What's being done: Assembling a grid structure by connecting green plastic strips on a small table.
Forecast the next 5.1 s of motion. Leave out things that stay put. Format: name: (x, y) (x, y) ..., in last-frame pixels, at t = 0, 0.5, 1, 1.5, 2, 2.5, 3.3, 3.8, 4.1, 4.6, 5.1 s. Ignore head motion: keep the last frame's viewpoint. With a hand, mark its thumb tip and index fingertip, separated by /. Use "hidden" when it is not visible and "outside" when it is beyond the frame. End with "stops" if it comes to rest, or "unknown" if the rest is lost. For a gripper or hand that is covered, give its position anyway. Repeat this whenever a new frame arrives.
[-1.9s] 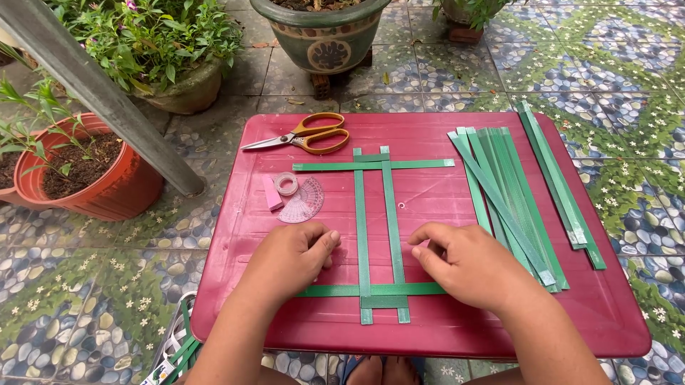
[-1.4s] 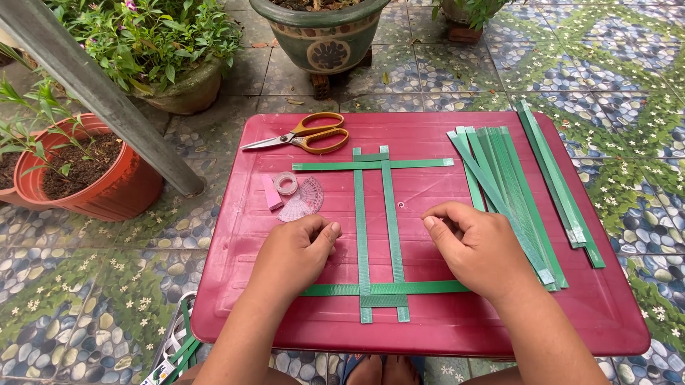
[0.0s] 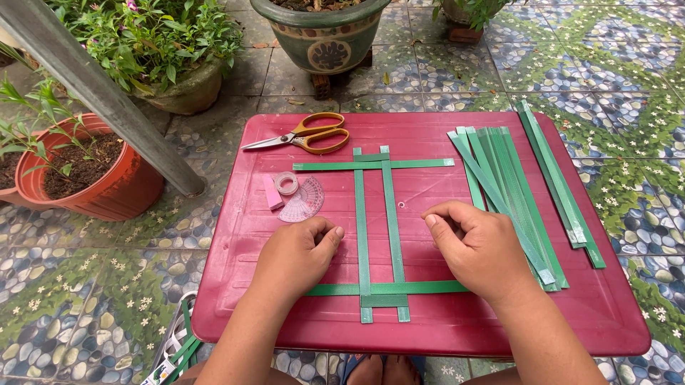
bundle of green plastic strips: (507, 201) (507, 201) (507, 201) (507, 201) (507, 201) (508, 202) (521, 199) (538, 183) (606, 143) (608, 169) (548, 142)
left hand: (335, 231)/(338, 241) (334, 232)/(337, 242) (337, 234)/(335, 248) (334, 234)/(338, 240) (321, 230)/(322, 218) (315, 226)/(314, 222) (317, 226)/(316, 223) stops
right hand: (439, 219)/(426, 222) (443, 220)/(431, 219) (470, 209)/(471, 202) (438, 222)/(432, 215) (475, 204)/(478, 193) (492, 235)/(531, 215) (516, 236)/(534, 229) (534, 217)/(533, 218) (534, 164)/(548, 182) (510, 175)/(518, 203) (490, 182)/(493, 209)

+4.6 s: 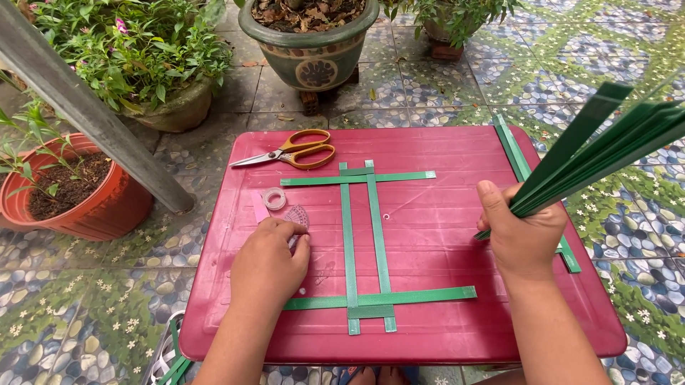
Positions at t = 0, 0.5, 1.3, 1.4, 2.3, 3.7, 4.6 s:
bundle of green plastic strips: (567, 176) (516, 153) (318, 265) (310, 262) (302, 262) (130, 230) outside
left hand: (304, 238)/(305, 236) (305, 242)/(305, 235) (322, 236)/(322, 279) (308, 232)/(307, 274) (287, 237)/(285, 281) (295, 242)/(282, 302) outside
right hand: (485, 184)/(494, 210) (469, 191)/(472, 217) (381, 254)/(414, 264) (408, 249)/(410, 255) (384, 239)/(405, 244) (321, 354)/(326, 324) (330, 339)/(335, 347)

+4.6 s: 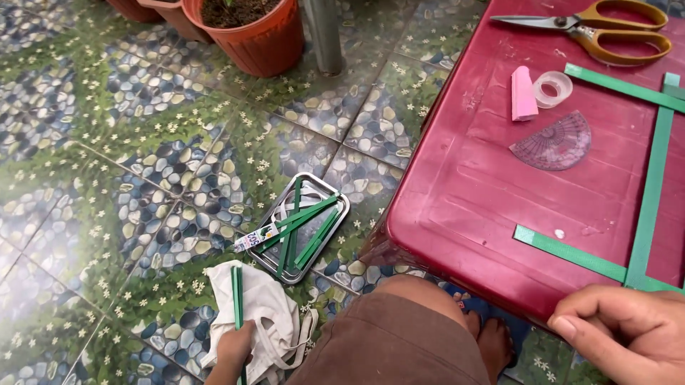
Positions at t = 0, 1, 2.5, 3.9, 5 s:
bundle of green plastic strips: (239, 319) (214, 362) hidden hidden hidden
green strip grid frame: (655, 187) (655, 187) (655, 187) (640, 216) outside
medium green plastic strip: hidden hidden (614, 147) outside outside
medium green plastic strip: hidden hidden (585, 124) outside outside
left hand: (251, 321)/(252, 338) (293, 303)/(276, 287) (552, 208)/(544, 224) outside/(649, 292) outside
right hand: (558, 320)/(556, 331) (499, 340)/(508, 359) outside/(680, 207) outside/(675, 133) outside

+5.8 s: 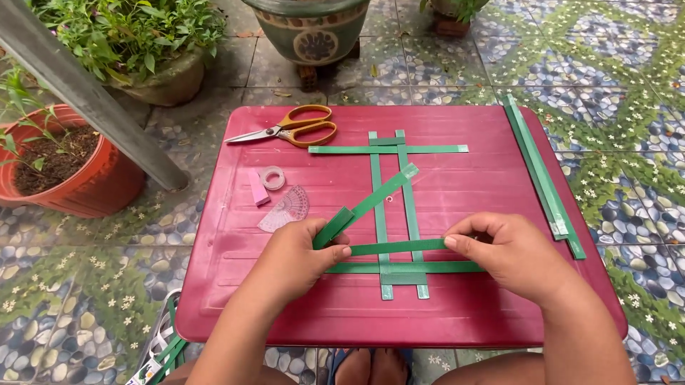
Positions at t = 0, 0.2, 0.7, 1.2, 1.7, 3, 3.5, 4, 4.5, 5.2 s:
green strip grid frame: (396, 214) (396, 214) (396, 214) (396, 214) (396, 214) (393, 202) stops
medium green plastic strip: (397, 246) (401, 249) (398, 281) (398, 283) (397, 282) (394, 266) (399, 269) (399, 269) (398, 269) (397, 263)
medium green plastic strip: (369, 202) (371, 206) (385, 254) (383, 257) (381, 257) (374, 249) (355, 230) (360, 215) (371, 235) (372, 235)
short green plastic strip: (332, 229) (332, 230) (342, 258) (344, 259) (343, 259) (340, 251) (323, 240) (324, 230) (332, 245) (332, 244)
left hand: (346, 250)/(343, 249) (344, 251)/(345, 247) (346, 283)/(345, 266) (346, 284)/(341, 267) (346, 296)/(335, 266) (355, 282)/(331, 255) (324, 266)/(315, 256) (324, 249)/(318, 246) (336, 270)/(321, 260) (340, 274)/(326, 259)
right hand: (450, 241)/(446, 246) (458, 243)/(450, 241) (454, 279)/(459, 283) (452, 282)/(468, 283) (453, 287)/(464, 285) (450, 253)/(454, 252) (459, 250)/(456, 243) (457, 251)/(456, 248) (448, 260)/(454, 249) (461, 278)/(454, 250)

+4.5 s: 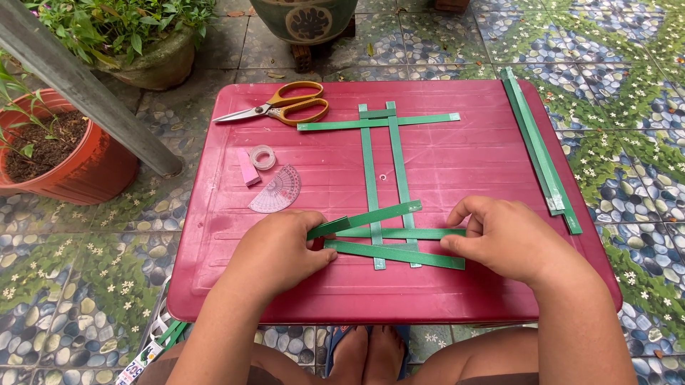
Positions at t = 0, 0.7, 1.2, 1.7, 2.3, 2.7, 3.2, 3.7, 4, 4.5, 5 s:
medium green plastic strip: (365, 218) (366, 218) (363, 218) (387, 237) (382, 275) (397, 277) (394, 269) (482, 166) stops
short green plastic strip: hidden hidden hidden hidden hidden hidden (317, 215) (328, 213) (366, 230) (397, 256) (397, 270)
short green plastic strip: (325, 229) (325, 229) (323, 229) (340, 243) (326, 242) (305, 229) (311, 212) (316, 205) (355, 220) (331, 208) (321, 201)
left hand: (330, 254)/(314, 244) (334, 258)/(319, 244) (336, 261)/(318, 238) (346, 254)/(342, 259) (325, 256)/(330, 272) (306, 238)/(301, 255) (301, 210)/(326, 231) (318, 215)/(323, 227) (353, 231)/(356, 251) (327, 215)/(336, 218) (315, 210)/(323, 186)
right hand: (445, 243)/(451, 232) (459, 261)/(452, 234) (457, 262)/(448, 232) (438, 229)/(437, 242) (449, 267)/(473, 286) (458, 273)/(487, 292) (463, 253)/(478, 273) (540, 180)/(526, 201) (436, 206)/(431, 206) (433, 250)/(441, 265) (434, 271)/(449, 282)

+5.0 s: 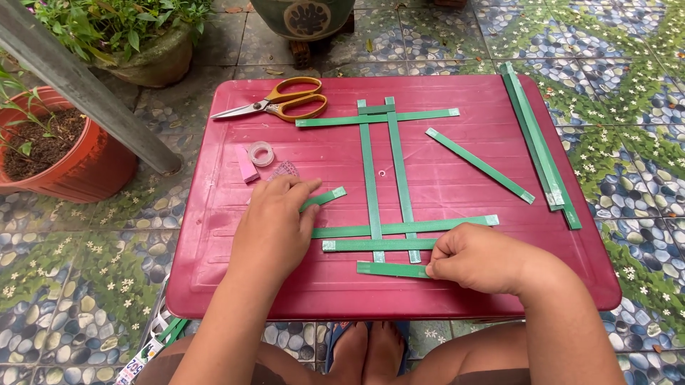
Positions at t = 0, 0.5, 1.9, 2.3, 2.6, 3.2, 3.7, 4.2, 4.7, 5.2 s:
left hand: (311, 209)/(319, 185) (359, 257)/(355, 252) (357, 260)/(351, 251) (352, 258)/(352, 248) (353, 251)/(352, 244) (344, 240)/(344, 232) (347, 246)/(347, 237) (347, 255)/(348, 245) stops
right hand: (431, 270)/(446, 281) (447, 250)/(451, 252) (441, 261)/(440, 253) (440, 253)/(440, 244) (438, 243)/(439, 236) (435, 238)/(438, 232) (436, 240)/(436, 233) (437, 247)/(433, 236) stops

